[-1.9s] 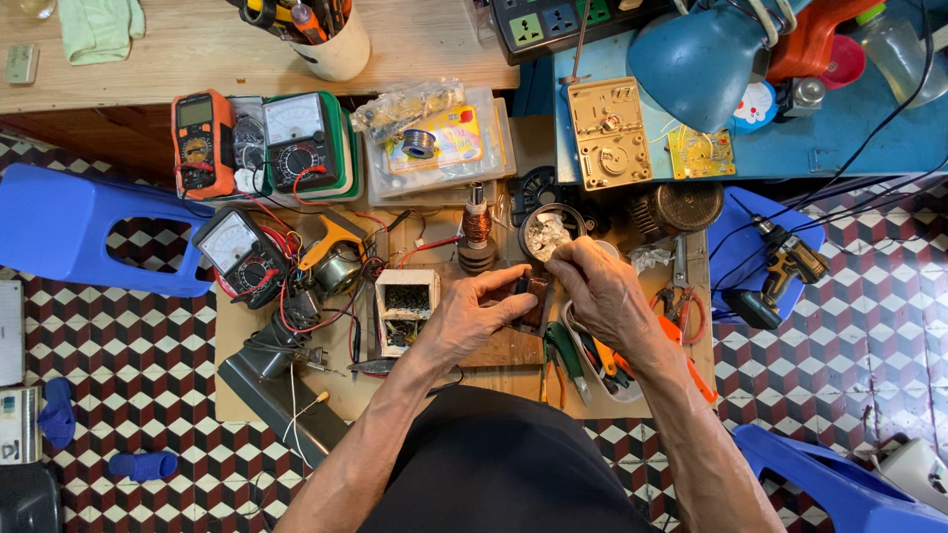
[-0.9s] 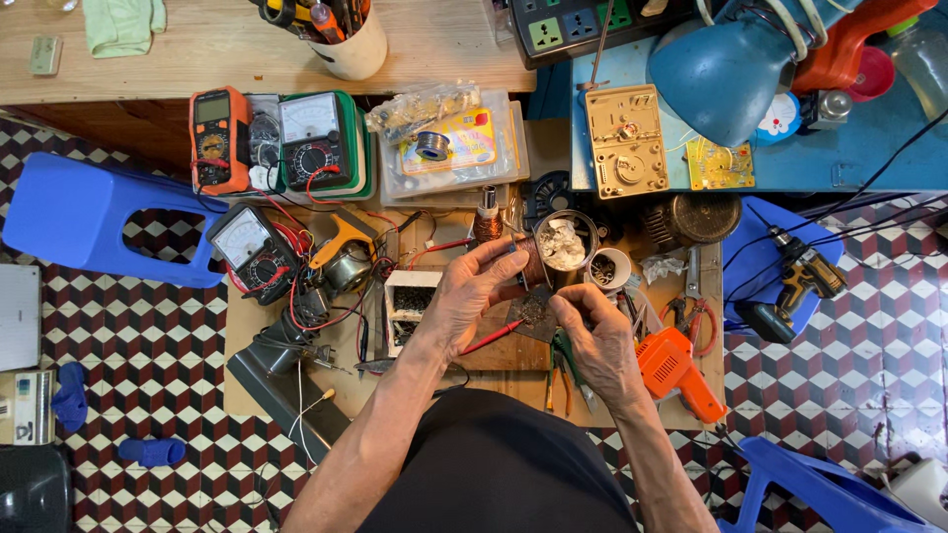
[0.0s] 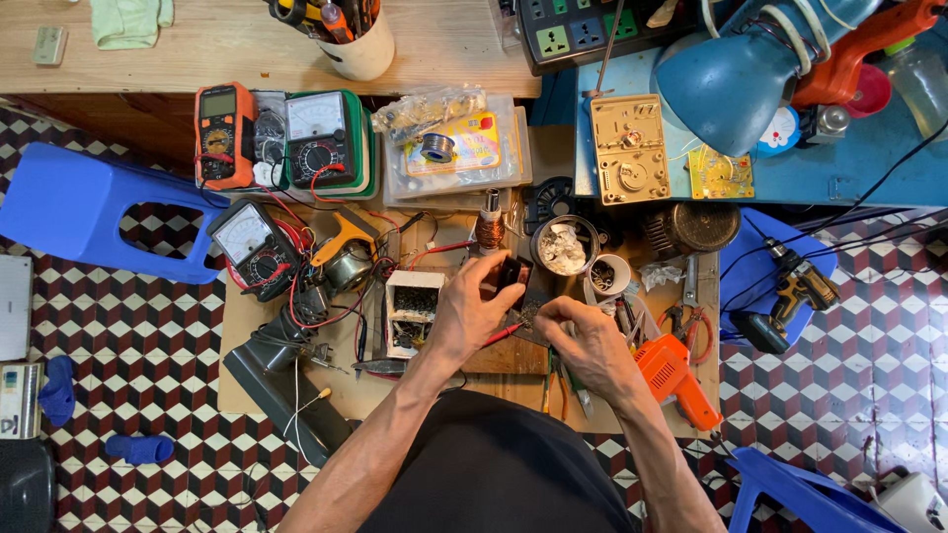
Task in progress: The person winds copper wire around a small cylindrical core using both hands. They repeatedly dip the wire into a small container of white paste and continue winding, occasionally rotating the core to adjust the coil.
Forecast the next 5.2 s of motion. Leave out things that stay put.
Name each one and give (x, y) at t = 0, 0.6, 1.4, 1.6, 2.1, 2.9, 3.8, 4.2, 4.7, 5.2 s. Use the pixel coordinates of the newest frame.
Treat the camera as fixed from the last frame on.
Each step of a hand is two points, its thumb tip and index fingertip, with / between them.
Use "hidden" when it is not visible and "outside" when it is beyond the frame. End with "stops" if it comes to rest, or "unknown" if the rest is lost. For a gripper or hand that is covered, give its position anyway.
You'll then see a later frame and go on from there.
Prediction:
small black bobbin wound with copper wire: (512, 277) (505, 326) (498, 322) (480, 320) (470, 320) (459, 319) (418, 345) (359, 279) (406, 256) (453, 248)
left hand: (520, 287)/(505, 253) (510, 332)/(514, 301) (504, 325)/(506, 300) (493, 327)/(489, 300) (484, 322)/(477, 295) (471, 317)/(475, 299) (414, 338)/(436, 320) (352, 271)/(371, 255) (408, 246)/(421, 232) (463, 246)/(464, 229)
right hand: (540, 321)/(539, 321) (517, 308)/(519, 294) (513, 304)/(519, 307) (507, 298)/(519, 299) (503, 289)/(512, 291) (520, 301)/(514, 292) (490, 313)/(477, 283) (436, 262)/(446, 274) (469, 181)/(477, 195) (523, 147)/(522, 154)

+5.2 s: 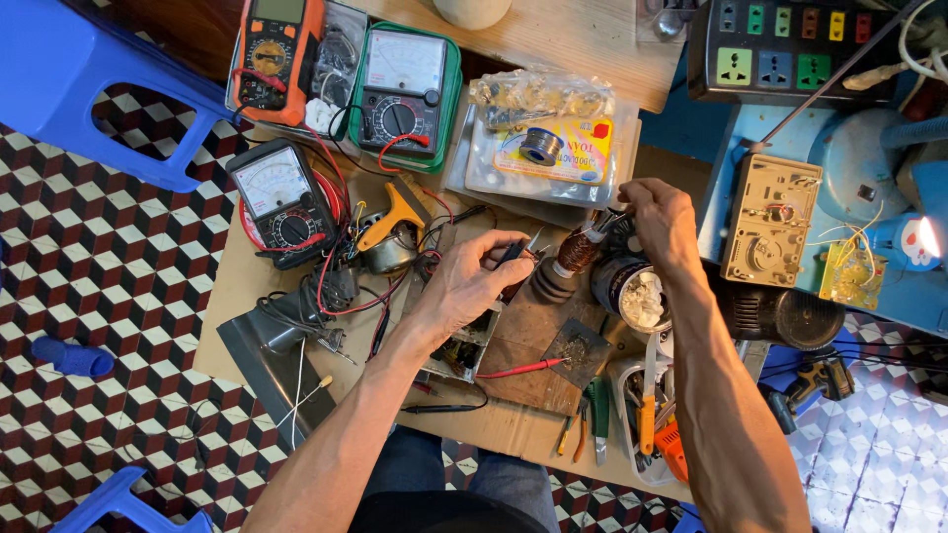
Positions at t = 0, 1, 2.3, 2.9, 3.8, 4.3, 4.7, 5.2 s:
small black bobbin wound with copper wire: (511, 261) (487, 269) outside outside outside outside outside (741, 460)
left hand: (529, 265)/(524, 239) (501, 277)/(504, 243) outside outside outside outside outside/(728, 494) (735, 493)/(786, 403)
right hand: (620, 167)/(610, 172) (641, 299)/(626, 316) outside outside outside outside outside/(897, 527) outside

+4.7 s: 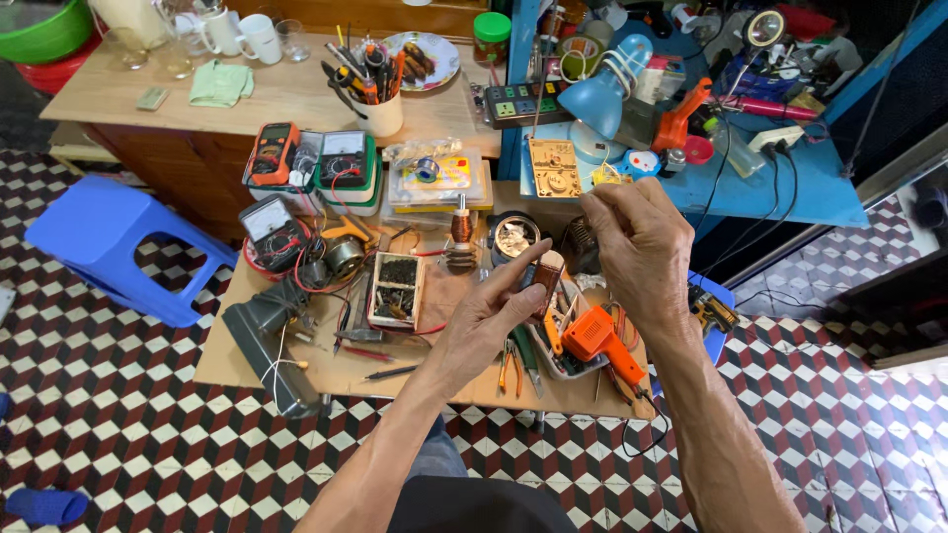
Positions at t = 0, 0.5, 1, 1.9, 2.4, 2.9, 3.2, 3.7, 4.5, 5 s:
small black bobbin wound with copper wire: (541, 281) (541, 223) (525, 218) (529, 214) (532, 205) (535, 197) (536, 202) (536, 204) (543, 174) (540, 166)
left hand: (539, 295)/(543, 245) (537, 231)/(552, 190) (522, 230)/(535, 192) (526, 225)/(538, 193) (527, 216)/(541, 187) (530, 209)/(544, 178) (533, 214)/(545, 183) (532, 217)/(545, 185) (542, 180)/(550, 149) (542, 173)/(543, 143)
right hand: (586, 202)/(594, 195) (592, 149)/(601, 144) (574, 151)/(584, 145) (576, 150)/(584, 145) (580, 143)/(588, 140) (582, 134)/(591, 130) (579, 136)/(586, 133) (579, 144)/(587, 141) (546, 230)/(547, 227) (540, 221)/(542, 217)

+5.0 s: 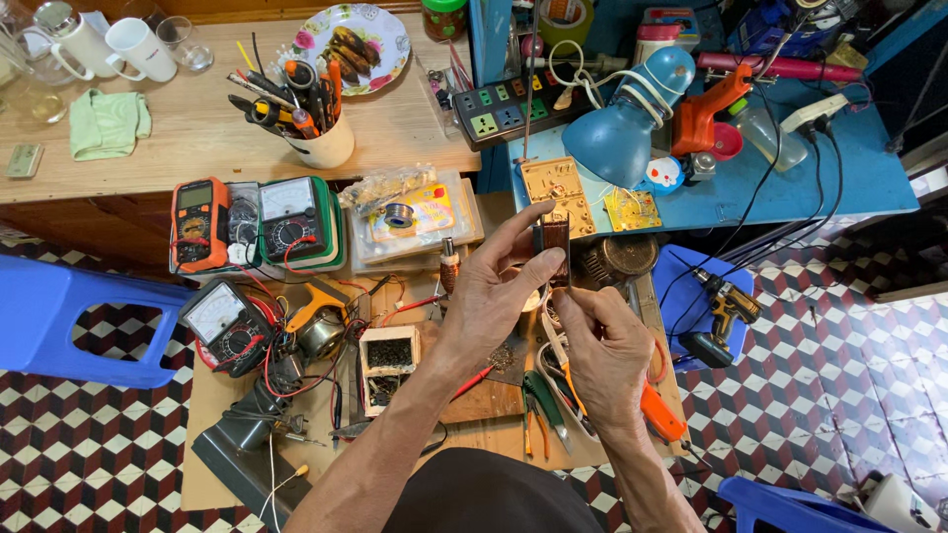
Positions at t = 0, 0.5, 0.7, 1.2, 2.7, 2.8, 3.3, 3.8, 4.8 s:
left hand: (557, 258)/(550, 204) (560, 260)/(556, 206) (549, 263)/(546, 212) (547, 278)/(548, 228) (554, 262)/(553, 217) (557, 255)/(554, 210) (557, 243)/(551, 193) (558, 255)/(549, 206) (541, 279)/(544, 233)
right hand: (557, 301)/(557, 291) (567, 303)/(564, 302) (575, 286)/(574, 283) (577, 221)/(584, 214) (567, 277)/(555, 273) (565, 287)/(552, 284) (555, 295)/(552, 294) (561, 297)/(558, 292) (567, 230)/(568, 221)

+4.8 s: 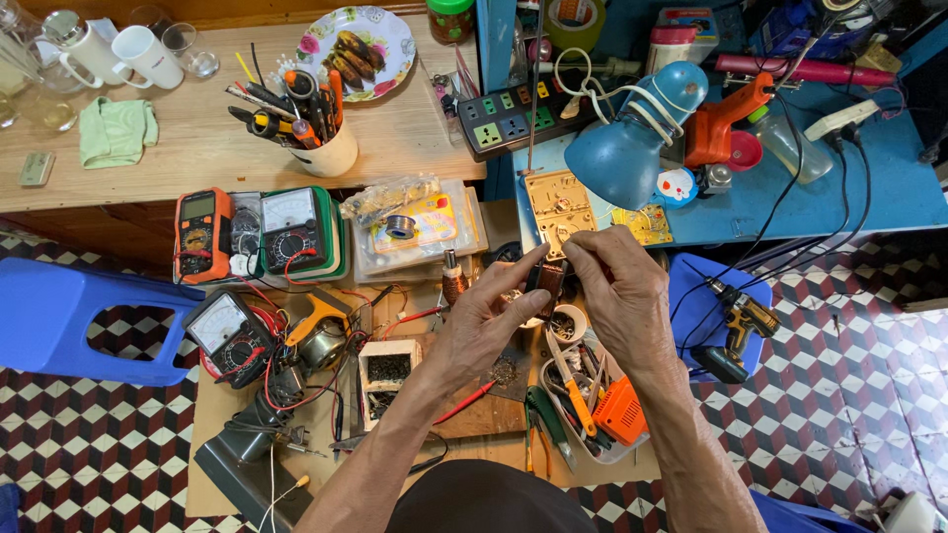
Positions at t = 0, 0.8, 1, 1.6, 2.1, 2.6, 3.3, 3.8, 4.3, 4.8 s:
small black bobbin wound with copper wire: (548, 277) (554, 282) (552, 264) (549, 254) (544, 247) (524, 261) (521, 250) (527, 257) (530, 251) (497, 232)
left hand: (542, 300)/(546, 251) (547, 292)/(549, 242) (550, 275)/(549, 229) (551, 265)/(542, 222) (551, 266)/(539, 218) (522, 283)/(519, 226) (518, 266)/(522, 213) (522, 276)/(528, 227) (523, 268)/(523, 216) (499, 238)/(484, 205)
right hand: (569, 250)/(571, 240) (563, 269)/(549, 268) (556, 296)/(544, 292) (548, 309)/(544, 308) (546, 317)/(542, 315) (550, 266)/(551, 261) (540, 215)/(548, 204) (549, 213)/(556, 207) (541, 228)/(541, 228) (512, 287)/(514, 287)

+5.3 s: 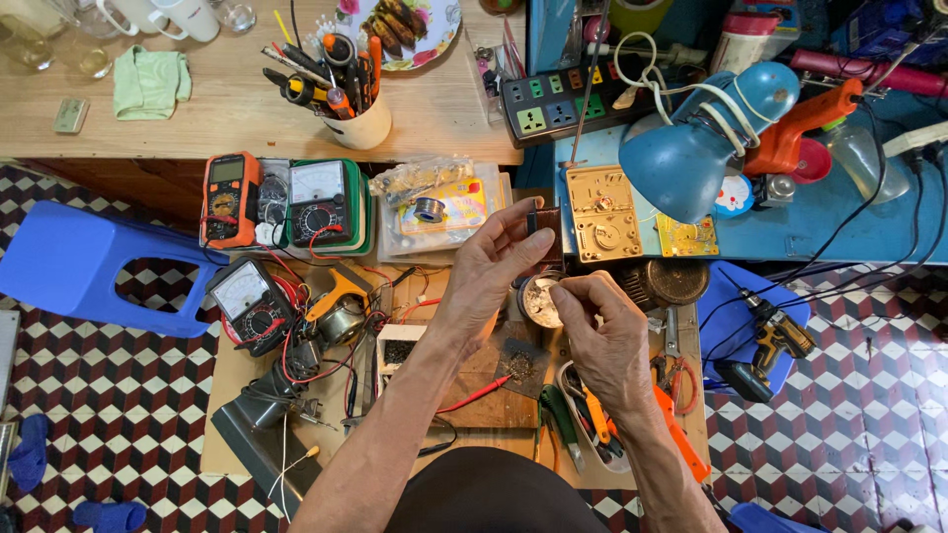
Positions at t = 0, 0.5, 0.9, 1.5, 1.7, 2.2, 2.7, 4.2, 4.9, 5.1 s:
small black bobbin wound with copper wire: (545, 230) (555, 233) (554, 233) (511, 210) (509, 205) (533, 214) (569, 241) (583, 256) (590, 226) (592, 228)
left hand: (545, 240)/(535, 204) (559, 245)/(550, 203) (556, 247)/(548, 203) (512, 238)/(500, 178) (511, 233)/(499, 167) (523, 246)/(520, 172) (561, 264)/(569, 208) (578, 279)/(583, 222) (591, 238)/(583, 189) (592, 244)/(587, 191)
right hand: (555, 293)/(554, 295) (561, 297)/(560, 299) (562, 296)/(561, 298) (562, 282)/(557, 283) (570, 258)/(565, 259) (591, 215)/(590, 219) (600, 191)/(610, 182) (611, 214)/(614, 213) (582, 292)/(579, 285) (584, 297)/(581, 290)

